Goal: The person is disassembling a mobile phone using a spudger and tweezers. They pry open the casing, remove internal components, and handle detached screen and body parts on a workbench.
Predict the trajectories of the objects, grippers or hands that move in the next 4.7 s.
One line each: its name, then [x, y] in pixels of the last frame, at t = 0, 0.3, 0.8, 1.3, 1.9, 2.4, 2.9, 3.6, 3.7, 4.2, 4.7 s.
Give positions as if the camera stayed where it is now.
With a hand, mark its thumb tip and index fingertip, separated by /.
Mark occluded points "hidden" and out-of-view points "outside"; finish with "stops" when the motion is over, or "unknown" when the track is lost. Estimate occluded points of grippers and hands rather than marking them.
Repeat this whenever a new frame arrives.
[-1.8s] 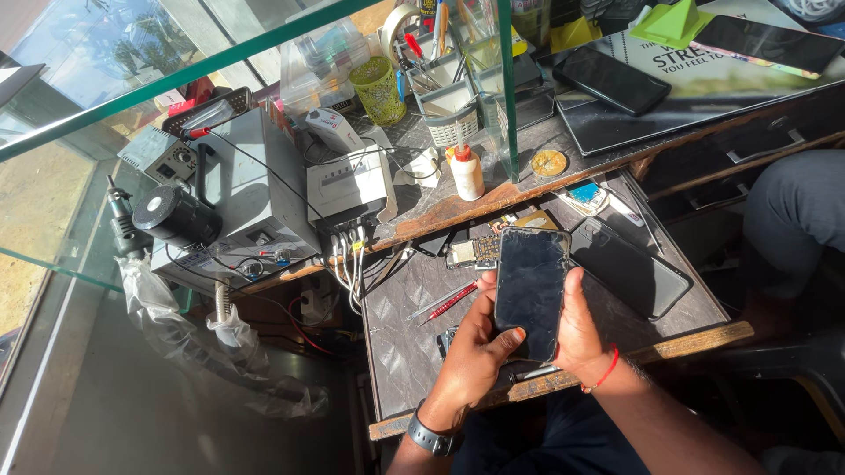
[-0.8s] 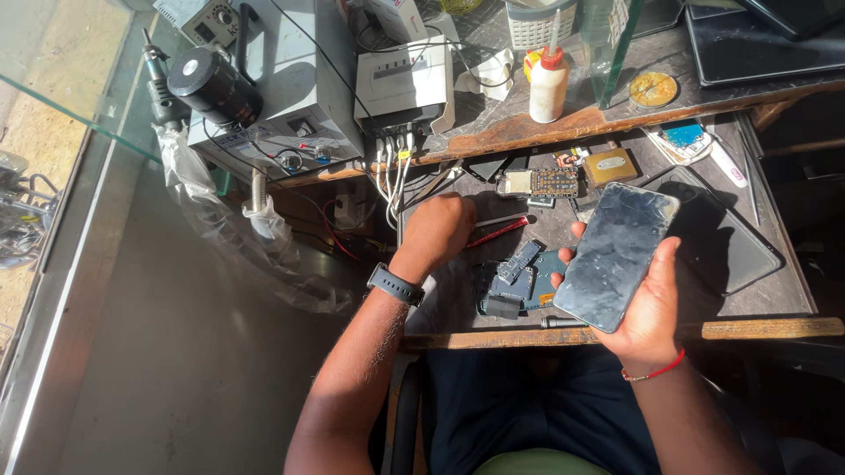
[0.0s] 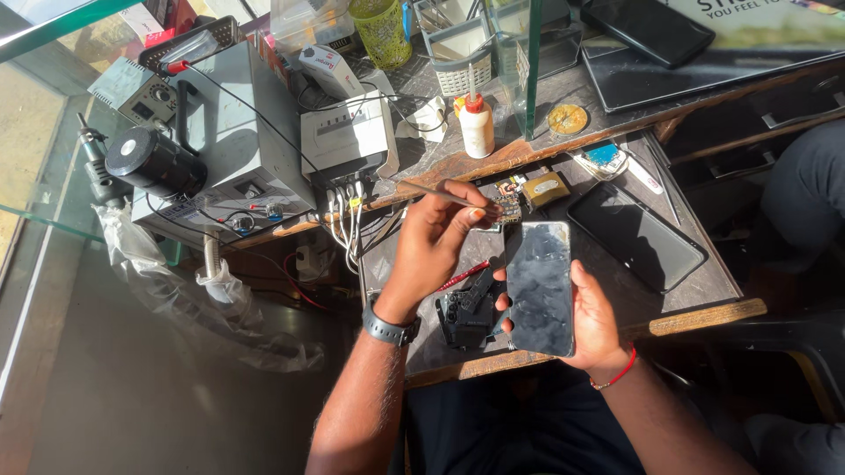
flat metal spudger: [446, 195] [452, 206] [452, 230] [443, 241] [461, 220] [456, 206] [460, 202] [462, 217] [461, 218] [470, 219] [447, 226]
left hand: [477, 211]/[475, 210] [490, 215]/[482, 211] [490, 231]/[487, 228] [495, 235]/[493, 236] [499, 236]/[495, 234] [504, 237]/[498, 235] [497, 237]/[500, 240] [499, 245]/[497, 246] [499, 245]/[495, 248] [498, 247]/[494, 249] [427, 253]/[426, 253]
right hand: [579, 259]/[514, 260] [568, 259]/[504, 266] [559, 256]/[504, 256] [559, 257]/[505, 265] [553, 267]/[501, 280] [549, 266]/[495, 284] [540, 260]/[495, 275] [542, 255]/[497, 281] [542, 256]/[499, 281] [541, 255]/[498, 283] [561, 253]/[505, 264]

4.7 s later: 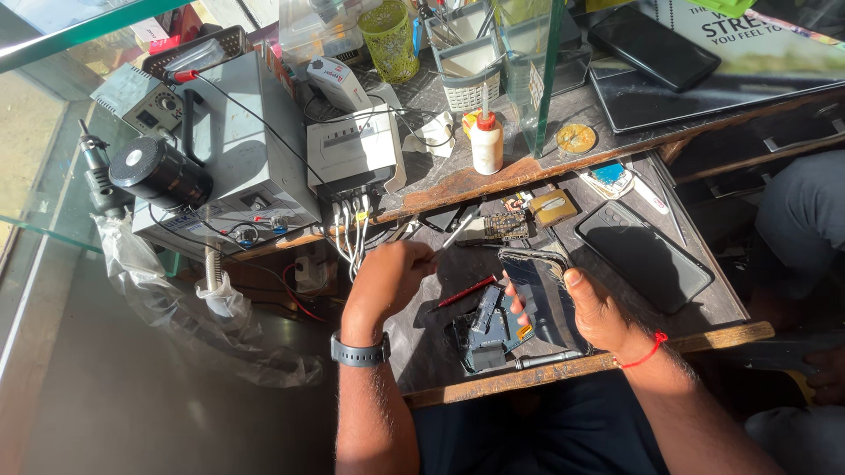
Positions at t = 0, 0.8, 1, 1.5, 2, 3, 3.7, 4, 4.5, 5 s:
phone body with silver inner plate: [547, 301] [534, 270] [530, 272] [529, 274] [531, 276] [627, 248] [693, 254] [705, 255] [676, 254] [598, 292]
cracked phone screen with orange flex cable: [541, 301] [520, 268] [518, 271] [516, 273] [516, 275] [530, 269] [525, 267] [505, 258] [463, 241] [468, 244]
flat metal spudger: [453, 236] [434, 252] stops
left hand: [434, 264]/[432, 264] [532, 301]/[506, 231] [532, 300]/[503, 239] [532, 302]/[503, 242] [531, 300]/[502, 245] [544, 310]/[512, 228] [536, 305]/[509, 232] [519, 295]/[488, 216] [421, 240]/[468, 210] [437, 235]/[492, 225]
right hand: [576, 270]/[515, 278] [531, 308]/[535, 239] [533, 307]/[530, 244] [535, 304]/[528, 246] [539, 300]/[528, 246] [675, 281]/[619, 211] [773, 295]/[693, 216] [800, 292]/[708, 218] [762, 256]/[667, 223] [670, 264]/[574, 249]

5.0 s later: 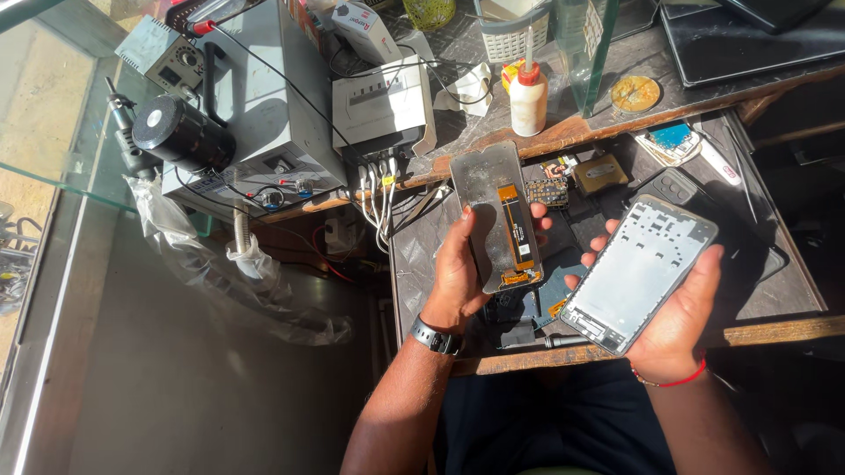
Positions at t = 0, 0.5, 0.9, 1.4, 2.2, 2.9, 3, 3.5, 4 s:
phone body with silver inner plate: [639, 274] [604, 305] [600, 305] [608, 305] [608, 308] [616, 305] [614, 305] [613, 307] [601, 311]
cracked phone screen with orange flex cable: [498, 216] [499, 212] [515, 204] [532, 192] [530, 197] [521, 192] [518, 194] [521, 195] [511, 197]
left hand: [465, 205]/[525, 197] [465, 205]/[495, 199] [515, 220]/[511, 185] [543, 246]/[523, 185] [538, 242]/[528, 193] [532, 238]/[516, 191] [535, 240]/[516, 191] [545, 251]/[519, 191] [549, 246]/[513, 200]
right hand: [727, 248]/[614, 227] [673, 261]/[576, 251] [665, 262]/[573, 247] [681, 264]/[580, 246] [680, 264]/[580, 247] [692, 266]/[595, 243] [690, 268]/[597, 243] [689, 272]/[583, 250] [674, 275]/[565, 263]

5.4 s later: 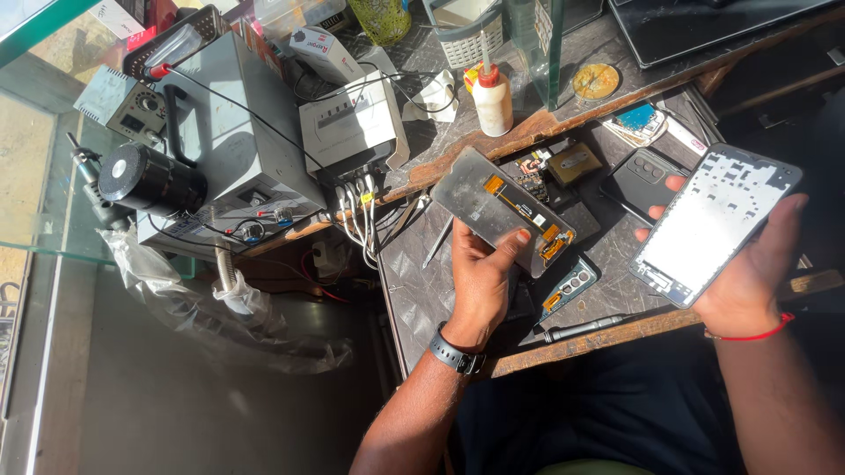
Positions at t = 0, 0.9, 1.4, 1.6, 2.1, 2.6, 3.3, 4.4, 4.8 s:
cracked phone screen with orange flex cable: [503, 211] [507, 221] [507, 221] [506, 223] [506, 223] [505, 224] [556, 252] [618, 281] [597, 269]
left hand: [527, 236]/[496, 200] [535, 242]/[531, 230] [535, 242]/[533, 231] [535, 241]/[532, 227] [535, 242]/[524, 217] [535, 242]/[522, 218] [560, 254]/[547, 219] [596, 342]/[602, 302] [532, 261]/[529, 240]
right hand: [816, 191]/[700, 164] [806, 209]/[696, 173] [800, 208]/[695, 175] [797, 207]/[692, 176] [799, 210]/[691, 177] [801, 211]/[690, 180] [810, 207]/[694, 178] [815, 219]/[704, 202] [795, 214]/[708, 200]

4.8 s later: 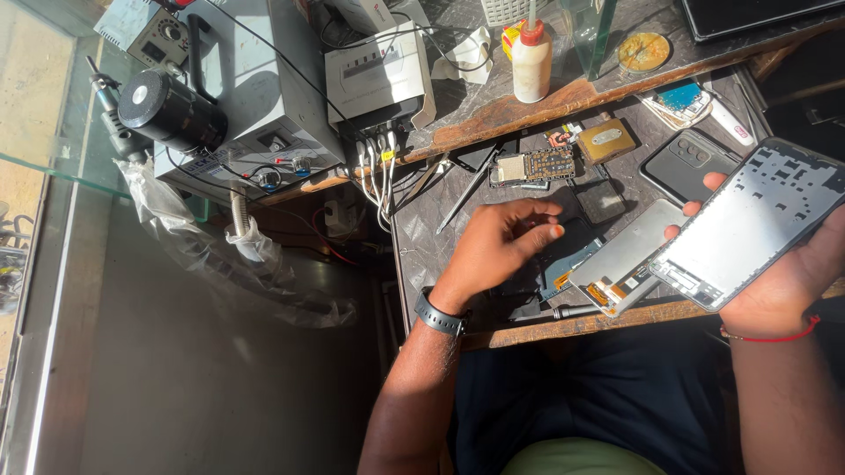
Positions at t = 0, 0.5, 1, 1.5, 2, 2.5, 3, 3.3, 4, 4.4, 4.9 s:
phone body with silver inner plate: [750, 224] [750, 221] [739, 226] [731, 221] [743, 222] [735, 224] [748, 223] [758, 230] [746, 352] [750, 345] [724, 343]
metal tweezers: hidden hidden hidden hidden hidden hidden outside [408, 73] [613, 462] [575, 357] [567, 358]
left hand: [560, 233]/[559, 212] [507, 170]/[490, 191] outside outside outside outside outside [362, 40]/[341, 28] outside [597, 376]/[599, 380] [618, 384]/[588, 371]
right hand: outside/[754, 185] outside/[742, 172] outside/[737, 162] outside/[725, 161] outside/[739, 158] outside/[728, 165] outside/[727, 171] outside/[749, 168] outside/[756, 285] outside/[761, 285] outside/[736, 281]

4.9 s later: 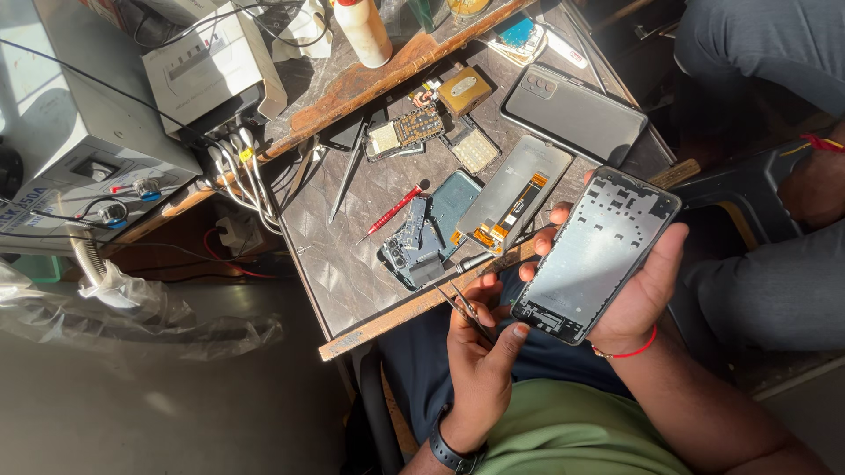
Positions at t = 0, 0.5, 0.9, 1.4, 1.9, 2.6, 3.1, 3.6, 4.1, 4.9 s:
phone body with silver inner plate: [595, 256] [567, 270] [568, 276] [532, 318] [512, 326] [516, 327] [519, 331] stops
metal tweezers: [470, 314] [461, 312] [464, 314] [440, 344] [458, 325] [467, 312] [468, 314] [463, 318] [475, 316] [482, 322]
left hand: [521, 324]/[491, 321] [509, 326]/[484, 325] [505, 330]/[485, 328] [434, 397]/[441, 312] [482, 312]/[468, 301] [489, 297]/[477, 297] [487, 298]/[477, 301] [481, 303]/[477, 308] [495, 302]/[485, 304] [501, 306]/[490, 306]
right hand: [693, 225]/[591, 193] [648, 238]/[557, 204] [632, 249]/[535, 233] [581, 274]/[496, 278] [553, 280]/[484, 289] [556, 287]/[488, 292] [555, 296]/[490, 299] stops

